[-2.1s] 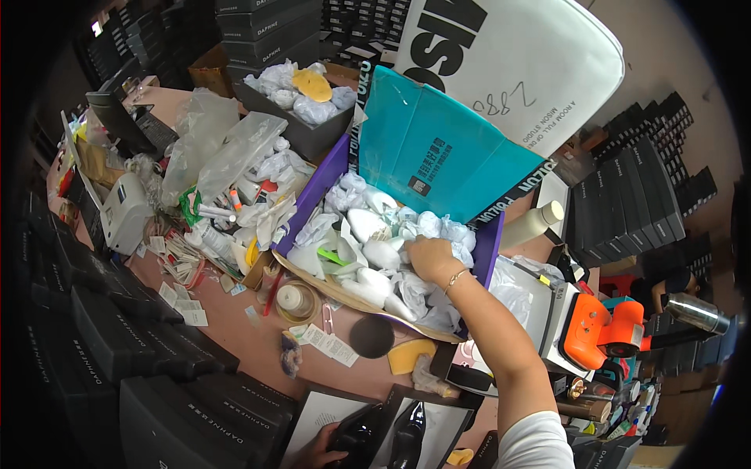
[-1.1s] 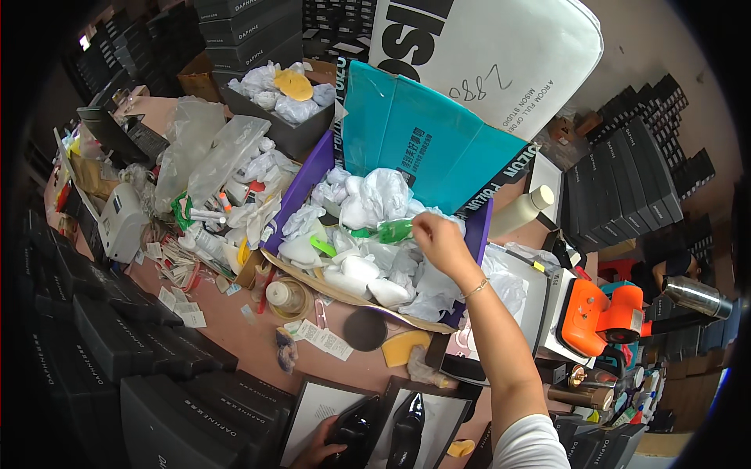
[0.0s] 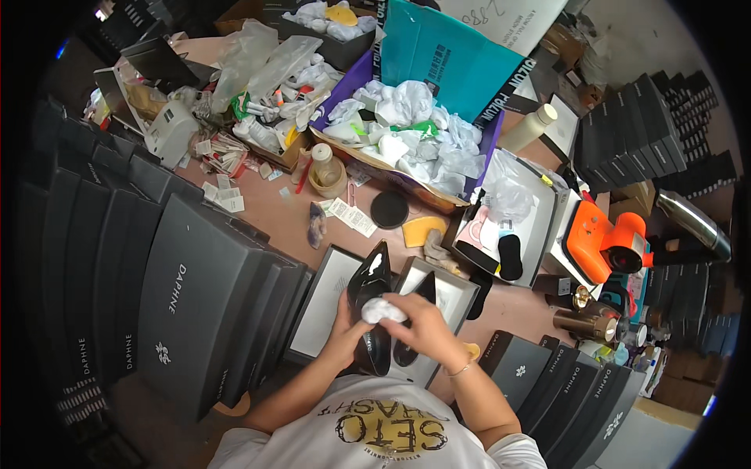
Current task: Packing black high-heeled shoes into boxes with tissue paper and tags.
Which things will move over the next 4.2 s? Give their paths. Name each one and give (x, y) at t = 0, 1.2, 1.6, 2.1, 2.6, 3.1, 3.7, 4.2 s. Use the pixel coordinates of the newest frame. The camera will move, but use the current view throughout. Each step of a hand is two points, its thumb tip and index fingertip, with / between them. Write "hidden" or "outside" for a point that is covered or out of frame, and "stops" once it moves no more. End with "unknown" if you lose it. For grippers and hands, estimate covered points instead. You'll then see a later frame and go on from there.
black high-heeled shoe: (371, 299) (377, 333) (376, 327) (336, 318) (332, 308) (332, 319) stops
black high-heeled shoe: (415, 311) (415, 311) (415, 311) (415, 311) (415, 311) (418, 316) (427, 344) (418, 346)
crumpled white tissue wad: (381, 311) (378, 316) (356, 309) (338, 304) (333, 297) (334, 303) stops
crumpled white tissue wad: hidden hidden hidden (409, 110) (446, 172) (417, 305) (434, 322) (430, 343)
left hand: (372, 325)/(355, 286) (379, 343)/(365, 308) (373, 346)/(363, 312) (333, 330)/(321, 309) (324, 335)/(316, 318) (413, 343)/(411, 334) (411, 395)/(416, 365) (379, 382)/(397, 354)
right hand: (396, 314)/(397, 290) (381, 324)/(386, 318) (368, 310)/(386, 270) (410, 117)/(402, 107) (440, 186)/(450, 166) (411, 313)/(428, 305) (417, 329)/(446, 296) (408, 386)/(444, 348)

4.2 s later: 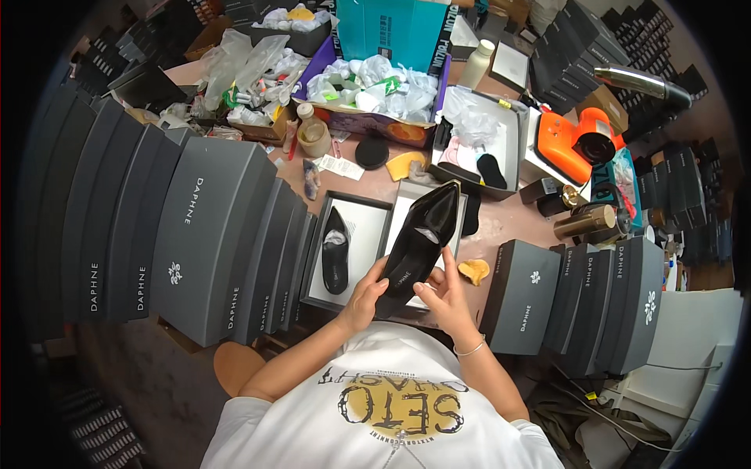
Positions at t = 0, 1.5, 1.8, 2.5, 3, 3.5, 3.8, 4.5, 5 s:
black high-heeled shoe: (418, 244) (474, 275) (457, 292) (546, 289) (503, 319) (438, 343) (426, 355) (471, 314) (476, 322)
white shoe dust bag: (403, 259) (403, 259) (403, 259) (421, 228) (413, 247) (415, 274) (417, 310) (481, 322) (482, 334)
left hand: (387, 282)/(400, 258) (329, 277)/(320, 250) (435, 306)/(439, 289) (399, 204)/(395, 212) (396, 228)/(389, 226) (362, 302)/(378, 293) (396, 309)/(406, 287) (434, 386)/(468, 384) (453, 406)/(489, 410)
right hand: (418, 286)/(444, 246) (468, 292)/(465, 274) (457, 309)/(456, 290) (529, 330)/(529, 299) (516, 381)/(489, 344) (466, 356)/(432, 342) (463, 378)/(433, 372) (454, 353)/(453, 333) (456, 347)/(465, 330)

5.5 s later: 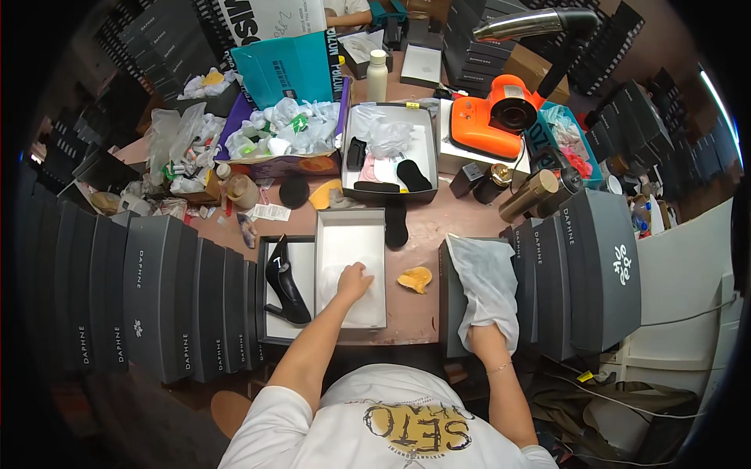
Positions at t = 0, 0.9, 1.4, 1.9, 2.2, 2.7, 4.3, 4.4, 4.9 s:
white shoe dust bag: (352, 276) (344, 307) (301, 304) (358, 299) (347, 277) (379, 148) (383, 154) stops
left hand: (370, 278)/(362, 270) (328, 316)/(325, 303) (312, 346)/(311, 313) (307, 308)/(322, 296) (288, 284)/(300, 274) (306, 265)/(312, 259) (291, 413)/(285, 403) (266, 428)/(262, 422) (248, 418)/(237, 422)
right hand: (470, 326)/(475, 307) (380, 298)/(375, 299) (310, 340)/(314, 332) (401, 274)/(393, 265) (395, 253)/(390, 245) (403, 168)/(401, 147) (288, 419)/(281, 407) (261, 432)/(256, 422) (251, 301)/(248, 294)

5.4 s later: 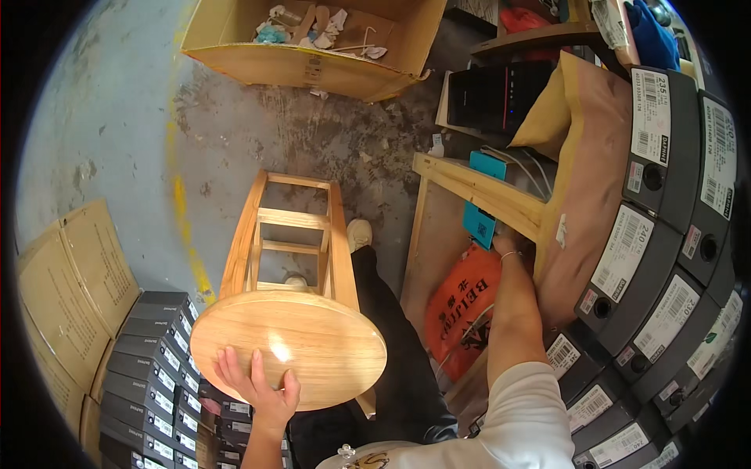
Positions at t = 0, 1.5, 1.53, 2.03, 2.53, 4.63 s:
stack of flat white dust bags: hidden outside outside (561, 463) (556, 401) (558, 410)
left hand: (286, 371)/(253, 351) outside/(446, 462) outside/(458, 463) (593, 446)/(588, 441) (514, 426)/(507, 421) outside
right hand: (489, 229)/(506, 214) outside outside outside (523, 407)/(521, 406) outside

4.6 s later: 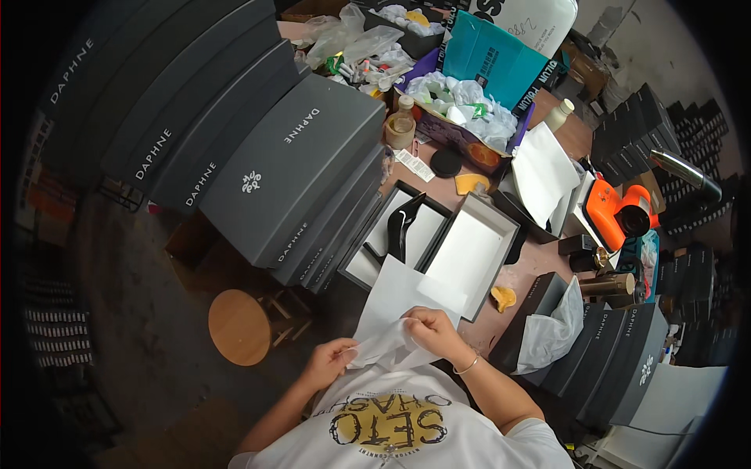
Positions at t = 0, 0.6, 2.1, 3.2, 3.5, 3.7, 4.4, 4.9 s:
black high-heeled shoe: (400, 229) (400, 229) (448, 296) (506, 254) (507, 267) (499, 286) (483, 274) (489, 275)
white shoe dust bag: (399, 314) (315, 352) (437, 233) (510, 247) (510, 259) (504, 283) (482, 268) (489, 281)
left hand: (354, 354)/(358, 346) (298, 371)/(293, 364) (413, 241)/(416, 233) (491, 294)/(517, 284) (501, 321)/(525, 314) (494, 333)/(517, 327) (482, 355)/(505, 350) (461, 307)/(463, 268)
right hand: (407, 324)/(408, 332) (388, 259)/(412, 244) (474, 298)/(451, 292) (483, 288)/(489, 272) (502, 297)/(506, 280) (507, 307)/(507, 290) (489, 302)/(482, 283) (478, 291)/(472, 273)

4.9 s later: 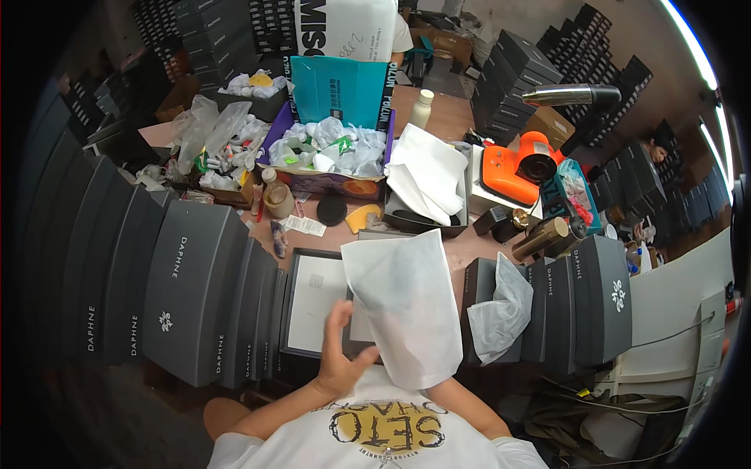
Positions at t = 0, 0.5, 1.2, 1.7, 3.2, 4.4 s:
black high-heeled shoe: (397, 303) (387, 274) (492, 311) (505, 286) (379, 316) hidden
black high-heeled shoe: (502, 310) (502, 310) hidden hidden (508, 301) (392, 294)
white shoe dust bag: (502, 310) (502, 310) (502, 310) (502, 310) (514, 299) (386, 290)
white shoe dust bag: (402, 305) (393, 270) (490, 312) (502, 285) (378, 316) (366, 308)
open gray shoebox with white interior: (364, 305) (364, 305) (370, 318) (400, 315) (385, 300) (385, 300)
left hand: (381, 344)/(367, 309) (374, 336)/(350, 299) (319, 365)/(332, 349) (402, 372)/(398, 369) (392, 339)/(394, 329) (374, 319)/(375, 305)
right hand: (394, 320)/(385, 304) (426, 322)/(430, 300) (511, 322)/(491, 304) (526, 306)/(510, 279) (475, 322)/(481, 303) (390, 327)/(406, 301)

